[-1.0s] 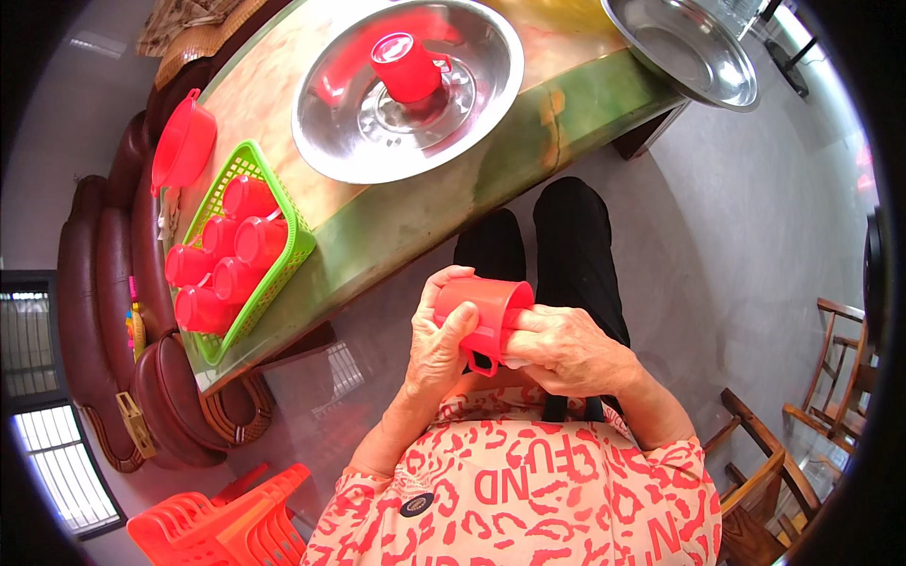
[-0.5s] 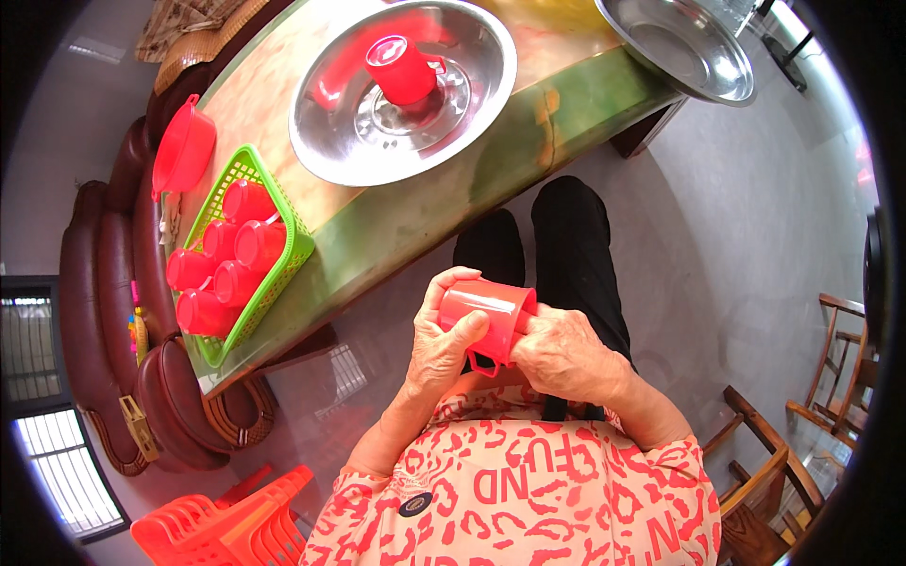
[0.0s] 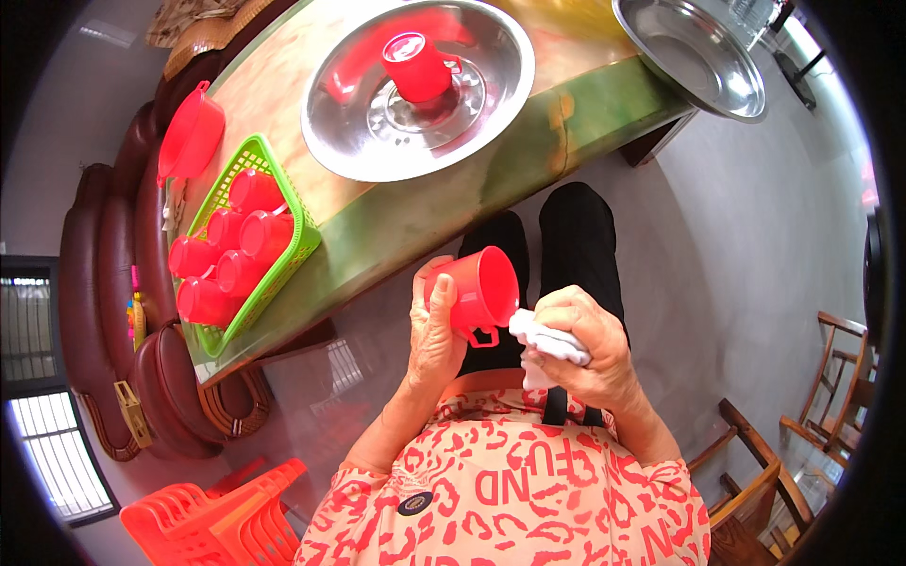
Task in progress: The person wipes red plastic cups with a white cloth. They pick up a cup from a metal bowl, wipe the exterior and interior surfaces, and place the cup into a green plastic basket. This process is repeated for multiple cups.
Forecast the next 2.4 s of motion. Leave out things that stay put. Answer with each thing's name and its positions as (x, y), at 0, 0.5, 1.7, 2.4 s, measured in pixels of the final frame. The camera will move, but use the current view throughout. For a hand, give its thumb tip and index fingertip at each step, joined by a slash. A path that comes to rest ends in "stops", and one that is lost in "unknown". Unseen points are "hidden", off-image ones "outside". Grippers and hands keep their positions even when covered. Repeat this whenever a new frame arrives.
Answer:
red plastic cup: (471, 291) (497, 325) (498, 264) (434, 237)
white cloth: (546, 344) (547, 307) (518, 284) (463, 231)
left hand: (447, 278)/(450, 257) (504, 339)/(479, 268) (495, 302)/(501, 283) (440, 266)/(440, 252)
right hand: (523, 360)/(526, 323) (526, 323)/(525, 296) (509, 325)/(500, 290) (467, 254)/(451, 223)

